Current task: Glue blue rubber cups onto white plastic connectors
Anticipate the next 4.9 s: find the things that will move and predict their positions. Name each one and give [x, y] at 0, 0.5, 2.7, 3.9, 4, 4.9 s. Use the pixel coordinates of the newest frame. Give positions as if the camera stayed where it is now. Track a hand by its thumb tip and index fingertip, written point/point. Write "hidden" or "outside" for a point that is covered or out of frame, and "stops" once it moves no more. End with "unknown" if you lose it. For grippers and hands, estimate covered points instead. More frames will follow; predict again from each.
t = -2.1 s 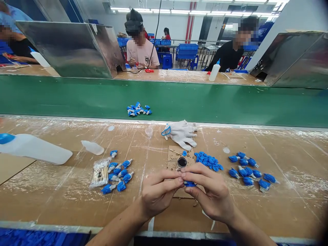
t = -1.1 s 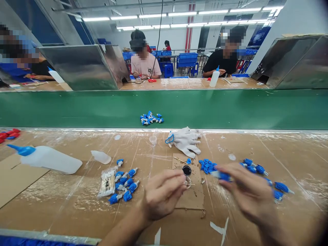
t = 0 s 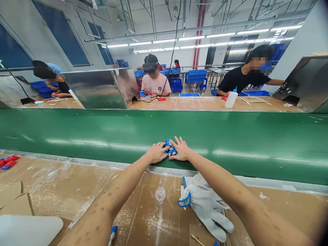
handful of blue and white connectors: [167, 148] [159, 145] [130, 243] stops
handful of blue and white connectors: [173, 150] [170, 144] outside stops
left hand: [168, 155]/[169, 148] [161, 147]/[160, 142] outside outside outside outside
right hand: [169, 161]/[169, 141] [169, 148]/[170, 143] unknown

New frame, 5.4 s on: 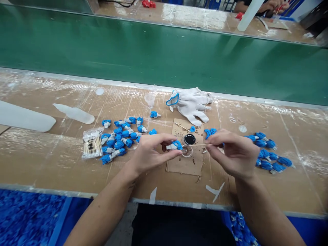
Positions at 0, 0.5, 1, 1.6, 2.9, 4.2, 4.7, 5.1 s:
blue and white connector: [175, 146] [180, 152] [178, 150] [174, 142] [191, 164] [237, 142] stops
blue and white connector: hidden hidden hidden hidden hidden [152, 126] [161, 132] [179, 148]
cotton swab glue applicator: [196, 145] [195, 151] [202, 152] [193, 156] hidden [191, 153] [189, 153] [201, 148]
blue rubber cup: hidden hidden hidden [207, 135] [196, 168] hidden hidden hidden
left hand: [183, 152]/[178, 142] [189, 157]/[182, 151] [185, 154]/[180, 148] [178, 147]/[178, 139] [191, 170]/[196, 169] [153, 122]/[156, 120] [169, 136]/[167, 122] [183, 151]/[184, 143]
right hand: [206, 146]/[208, 148] [202, 152]/[208, 154] [209, 153]/[212, 156] [207, 132]/[204, 132] [192, 174]/[190, 157] [200, 151]/[197, 150] [193, 153]/[192, 158] [212, 149]/[224, 150]

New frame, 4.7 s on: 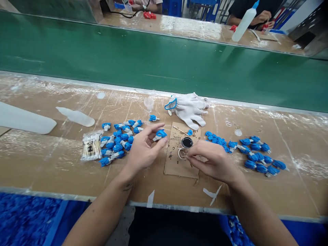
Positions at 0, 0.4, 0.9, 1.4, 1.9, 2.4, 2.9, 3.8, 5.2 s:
blue and white connector: [160, 135] [177, 150] [179, 153] [168, 144] [169, 143] [179, 150] [183, 161] [158, 130] [179, 160]
cotton swab glue applicator: [187, 155] [198, 151] [193, 152] [186, 157] stops
blue rubber cup: hidden hidden hidden hidden [205, 144] [208, 153] [188, 163] [206, 151] [206, 151]
left hand: [168, 139]/[165, 125] [181, 153]/[182, 146] [183, 156]/[184, 148] [171, 148]/[170, 139] [172, 147]/[172, 140] [184, 157]/[187, 145] [190, 170]/[195, 158] [157, 125]/[159, 125] [178, 165]/[176, 159]
right hand: [190, 156]/[189, 160] [208, 151]/[218, 152] [199, 155]/[203, 155] [195, 161]/[193, 161] [206, 142]/[202, 141] [212, 156]/[212, 156] [197, 168]/[187, 173] [145, 213]/[140, 208] [179, 165]/[172, 151]

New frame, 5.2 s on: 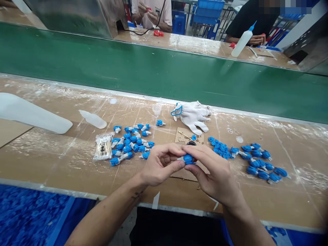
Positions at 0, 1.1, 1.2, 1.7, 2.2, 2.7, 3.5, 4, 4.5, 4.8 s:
blue and white connector: [160, 123] [161, 127] [161, 127] [162, 129] [153, 128] [162, 131] [185, 154] [183, 152] [174, 146] [178, 146]
cotton swab glue applicator: [193, 159] [193, 159] [193, 159] [191, 159] [189, 157] [186, 155] [198, 155] [205, 155] [191, 161] [191, 161]
left hand: [186, 164]/[184, 159] [158, 130]/[164, 127] [158, 130]/[164, 128] [160, 125]/[162, 125] [155, 124]/[152, 120] [169, 133]/[162, 127] [188, 157]/[187, 152] [185, 155]/[184, 150] [177, 149]/[175, 143] [180, 150]/[180, 143]
right hand: [186, 165]/[181, 151] [256, 152]/[260, 148] [250, 146]/[254, 140] [198, 160]/[196, 166] [187, 154]/[187, 159] [189, 154]/[188, 157] [203, 156]/[208, 156] [210, 155]/[216, 158] [227, 137]/[223, 135] [212, 137]/[208, 139]

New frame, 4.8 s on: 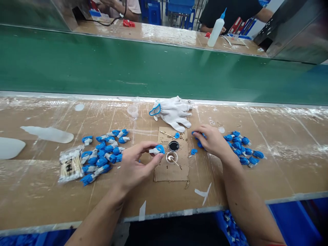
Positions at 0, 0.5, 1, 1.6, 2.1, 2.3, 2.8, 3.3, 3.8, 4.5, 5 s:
blue and white connector: [157, 150] [165, 151] [169, 162] [174, 166] hidden hidden hidden hidden hidden hidden hidden
blue and white connector: hidden hidden hidden hidden hidden hidden [127, 138] [129, 134] [151, 144] [167, 155] [160, 152]
cotton swab glue applicator: [175, 161] [175, 161] [175, 161] [175, 161] [175, 161] [175, 161] [172, 159] [171, 158] [179, 151] [177, 154] [177, 159]
blue rubber cup: [195, 135] [174, 156] [172, 165] [178, 170] hidden hidden hidden hidden hidden hidden hidden
left hand: [161, 154]/[159, 146] [173, 166]/[167, 149] [170, 168]/[170, 163] [173, 177]/[160, 157] [120, 138]/[124, 129] [125, 139]/[127, 132] [124, 139]/[132, 136] [135, 137]/[129, 127] [157, 149]/[152, 140] [173, 161]/[165, 156] [167, 158]/[160, 148]
right hand: [194, 132]/[192, 135] [178, 157]/[176, 157] [170, 167]/[166, 148] [172, 174]/[166, 162] [239, 135]/[238, 137] [229, 131]/[229, 129] [174, 168]/[173, 166] [174, 159]/[173, 164] [187, 151]/[187, 154] [184, 155]/[186, 159] [184, 160]/[183, 165]

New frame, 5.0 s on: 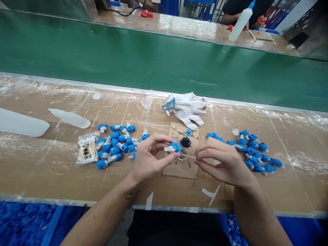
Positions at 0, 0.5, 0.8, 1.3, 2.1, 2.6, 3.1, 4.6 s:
blue and white connector: [173, 148] [169, 145] [170, 145] [181, 152] [184, 161] [219, 160] [255, 158] hidden
blue and white connector: hidden hidden hidden hidden hidden hidden [146, 136] [151, 126]
blue rubber cup: [204, 151] [204, 151] [205, 149] [192, 159] [188, 165] [223, 165] hidden hidden
left hand: [179, 154]/[174, 143] [174, 151]/[170, 142] [174, 151]/[171, 141] [188, 167]/[187, 148] [184, 170]/[189, 170] [171, 159]/[164, 147] [148, 138]/[151, 135] [154, 128]/[153, 121]
right hand: [197, 158]/[196, 163] [221, 144]/[218, 146] [208, 147]/[204, 150] [195, 161]/[193, 162] [187, 165]/[190, 160] [213, 166]/[214, 152] [249, 162]/[258, 164] [187, 157]/[183, 161]

